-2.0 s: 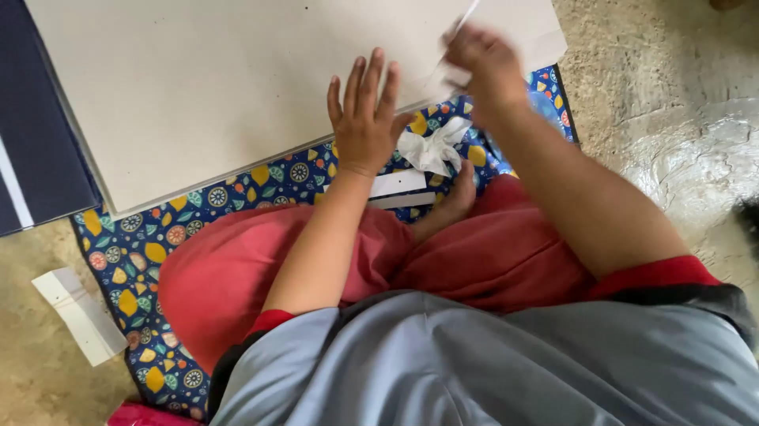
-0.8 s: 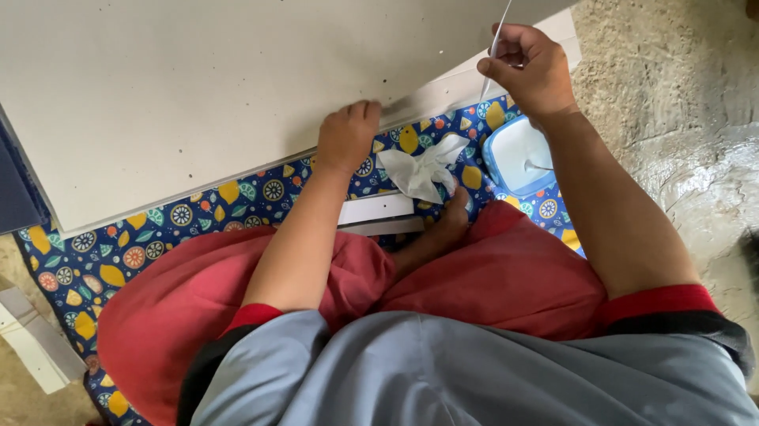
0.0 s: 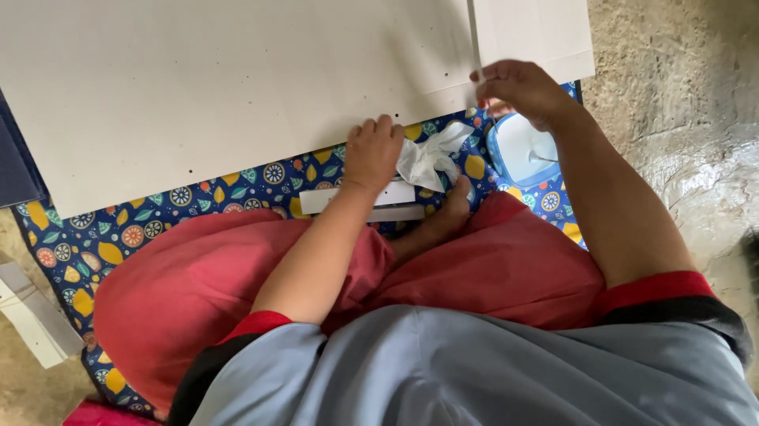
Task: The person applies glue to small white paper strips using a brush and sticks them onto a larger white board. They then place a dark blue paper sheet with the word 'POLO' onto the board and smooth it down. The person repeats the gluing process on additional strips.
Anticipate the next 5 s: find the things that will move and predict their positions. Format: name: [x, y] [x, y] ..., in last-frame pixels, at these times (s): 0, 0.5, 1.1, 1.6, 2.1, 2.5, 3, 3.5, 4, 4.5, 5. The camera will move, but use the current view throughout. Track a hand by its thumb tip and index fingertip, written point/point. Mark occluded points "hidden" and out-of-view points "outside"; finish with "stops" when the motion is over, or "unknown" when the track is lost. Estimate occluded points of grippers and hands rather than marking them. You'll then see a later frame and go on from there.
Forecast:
white paper strip with holes: [476, 41] [490, 48] [462, 65] [465, 65] [452, 71] [451, 71] [441, 87] [429, 87] [432, 113] [425, 101] [430, 121]
large white board: [279, 77] [284, 97] [280, 87] [284, 94] [279, 98] [277, 101] [274, 101] [295, 101] [286, 103] [294, 103] [296, 102]
left hand: [388, 142]/[392, 135] [403, 114]/[422, 125] [405, 129]/[413, 129] [443, 130]/[449, 131] [436, 121]/[453, 124] [436, 123]/[450, 126] [410, 132]/[419, 130] [385, 134]/[398, 131] [391, 137]/[406, 149] [392, 136]/[399, 135] [394, 142]/[394, 138]
right hand: [480, 97]/[474, 87] [490, 96]/[483, 80] [462, 108]/[458, 92] [459, 103]/[457, 87] [454, 116]/[449, 98] [454, 116]/[448, 99] [453, 127]/[451, 98] [461, 98]/[446, 65] [452, 145]/[452, 118] [457, 111]/[447, 78] [464, 126]/[445, 103]

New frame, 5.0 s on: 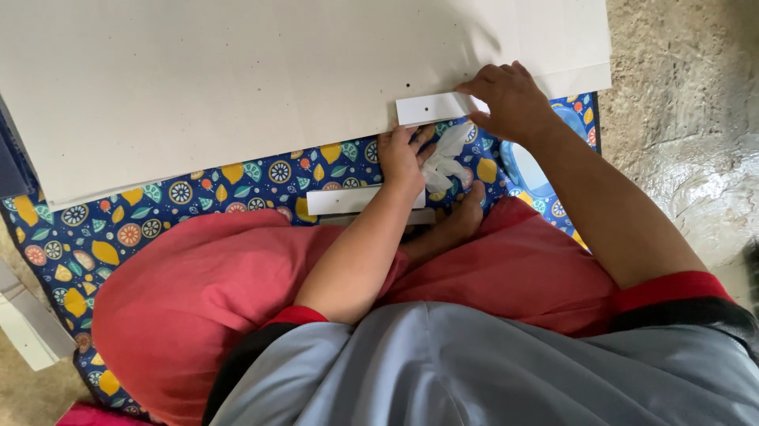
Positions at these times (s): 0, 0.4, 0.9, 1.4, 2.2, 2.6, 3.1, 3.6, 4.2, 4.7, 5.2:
right hand: [478, 115]/[461, 88] [469, 119]/[453, 90] [465, 122]/[452, 90] [484, 124]/[476, 97] [484, 118]/[472, 95] [481, 118]/[473, 95] [480, 118]/[472, 96] [481, 119]/[471, 96] [480, 118]/[469, 101] stops

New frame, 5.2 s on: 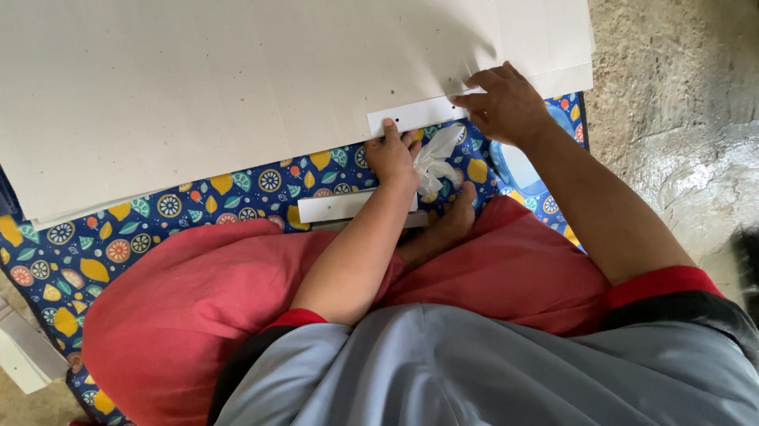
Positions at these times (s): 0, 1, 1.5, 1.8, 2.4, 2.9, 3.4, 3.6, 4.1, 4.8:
white paper strip with holes: [426, 111] [434, 105] [443, 86] [439, 91] [444, 82] [445, 87] [431, 89] [430, 88] [434, 95] [433, 96]
large white board: [282, 77] [286, 73] [296, 62] [288, 59] stops
crumpled white tissue: [436, 161] [436, 161] [436, 161] [436, 161] [436, 161] [436, 161] [436, 161] [436, 161] [436, 161] [437, 115]
left hand: [386, 123]/[388, 122] [397, 113]/[404, 117] [457, 117]/[455, 106] [428, 126]/[418, 85] [417, 116]/[422, 80] [413, 117]/[419, 85] [407, 118]/[414, 87] [393, 111]/[414, 87] [396, 118]/[413, 98] [409, 119]/[416, 105]
right hand: [475, 111]/[457, 100] [454, 113]/[444, 104] [463, 95]/[456, 85] [462, 100]/[450, 80] [505, 96]/[478, 62] [497, 102]/[476, 63] [481, 107]/[447, 85] [480, 99]/[449, 79] [477, 119]/[474, 101] [447, 118]/[444, 118]

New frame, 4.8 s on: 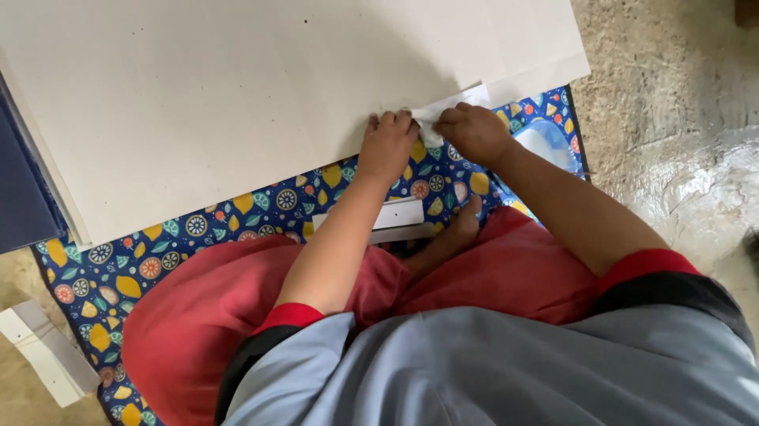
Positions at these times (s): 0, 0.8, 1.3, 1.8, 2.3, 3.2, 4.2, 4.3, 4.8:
crumpled white tissue: [433, 127] [445, 117] [439, 114] [461, 109] [436, 114] [458, 153] [432, 171] stops
left hand: [410, 134]/[415, 121] [405, 131]/[416, 116] [404, 133]/[415, 116] [401, 133]/[414, 115] [402, 131]/[414, 114] [398, 129]/[410, 111] [394, 140]/[405, 115] stops
right hand: [446, 131]/[443, 130] [465, 119]/[466, 124] [452, 131]/[449, 127] [473, 126]/[473, 123] [452, 127]/[453, 126] [453, 142]/[466, 142] [473, 105]/[459, 98] [469, 109]/[459, 99] [481, 108]/[456, 98]

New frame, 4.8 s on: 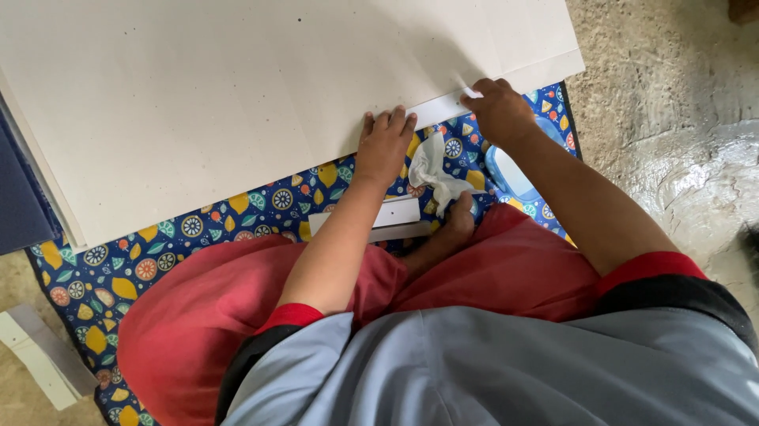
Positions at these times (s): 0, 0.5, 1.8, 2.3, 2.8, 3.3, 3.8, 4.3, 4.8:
white paper strip with holes: [429, 112] [434, 116] [445, 113] [440, 105] stops
crumpled white tissue: [435, 172] [435, 172] [435, 172] [446, 178] [434, 185] [449, 146] stops
stack of white paper strips: [388, 214] [388, 214] [388, 214] [380, 218] [371, 182] [380, 176] [381, 173] [384, 180] [386, 182]
left hand: [398, 143]/[410, 117] [399, 136]/[408, 108] [412, 162]/[407, 146] [399, 234]/[398, 210] [360, 197]/[366, 167] [377, 189]/[371, 167] [378, 186]/[370, 173] [375, 184]/[371, 186] [371, 186]/[375, 188]
right hand: [489, 109]/[464, 100] [488, 108]/[474, 95] [499, 107]/[489, 93] [473, 182]/[462, 156] [432, 186]/[421, 166] [426, 184]/[413, 160] [422, 183]/[410, 156] [417, 177]/[413, 164] [414, 182]/[413, 176]

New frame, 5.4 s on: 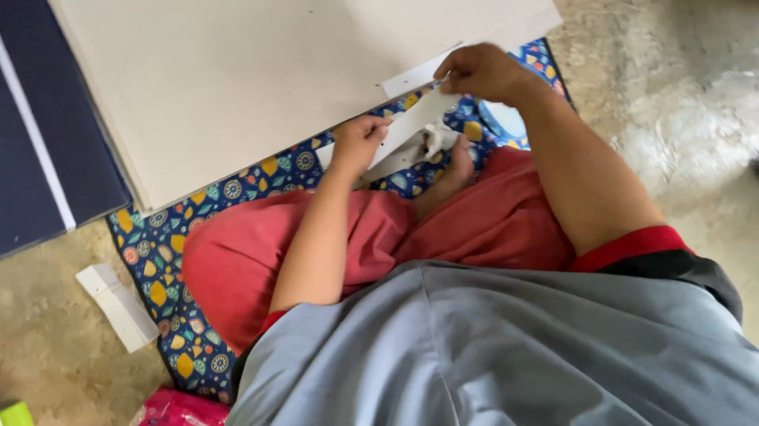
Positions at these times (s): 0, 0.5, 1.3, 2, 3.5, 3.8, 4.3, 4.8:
white paper strip with holes: [409, 123] [502, 84] [472, 83] [471, 85] [532, 83] [523, 95] [526, 91] [520, 105]
thin glue brush: [551, 113] [551, 113] [529, 91] [520, 93] [546, 96] [572, 80] [546, 129] [543, 126]
left hand: [383, 131]/[389, 124] [470, 127]/[467, 100] [457, 119]/[457, 116] [456, 122]/[457, 118] [492, 138]/[500, 97] [487, 149]/[500, 105] [477, 153]/[490, 105] [477, 158]/[499, 115]
right hand: [449, 93]/[439, 81] [562, 64]/[569, 39] [533, 90]/[536, 84] [536, 83]/[536, 85] [577, 84]/[593, 89] [605, 75]/[624, 80] [564, 133]/[580, 135] [555, 133]/[574, 138]

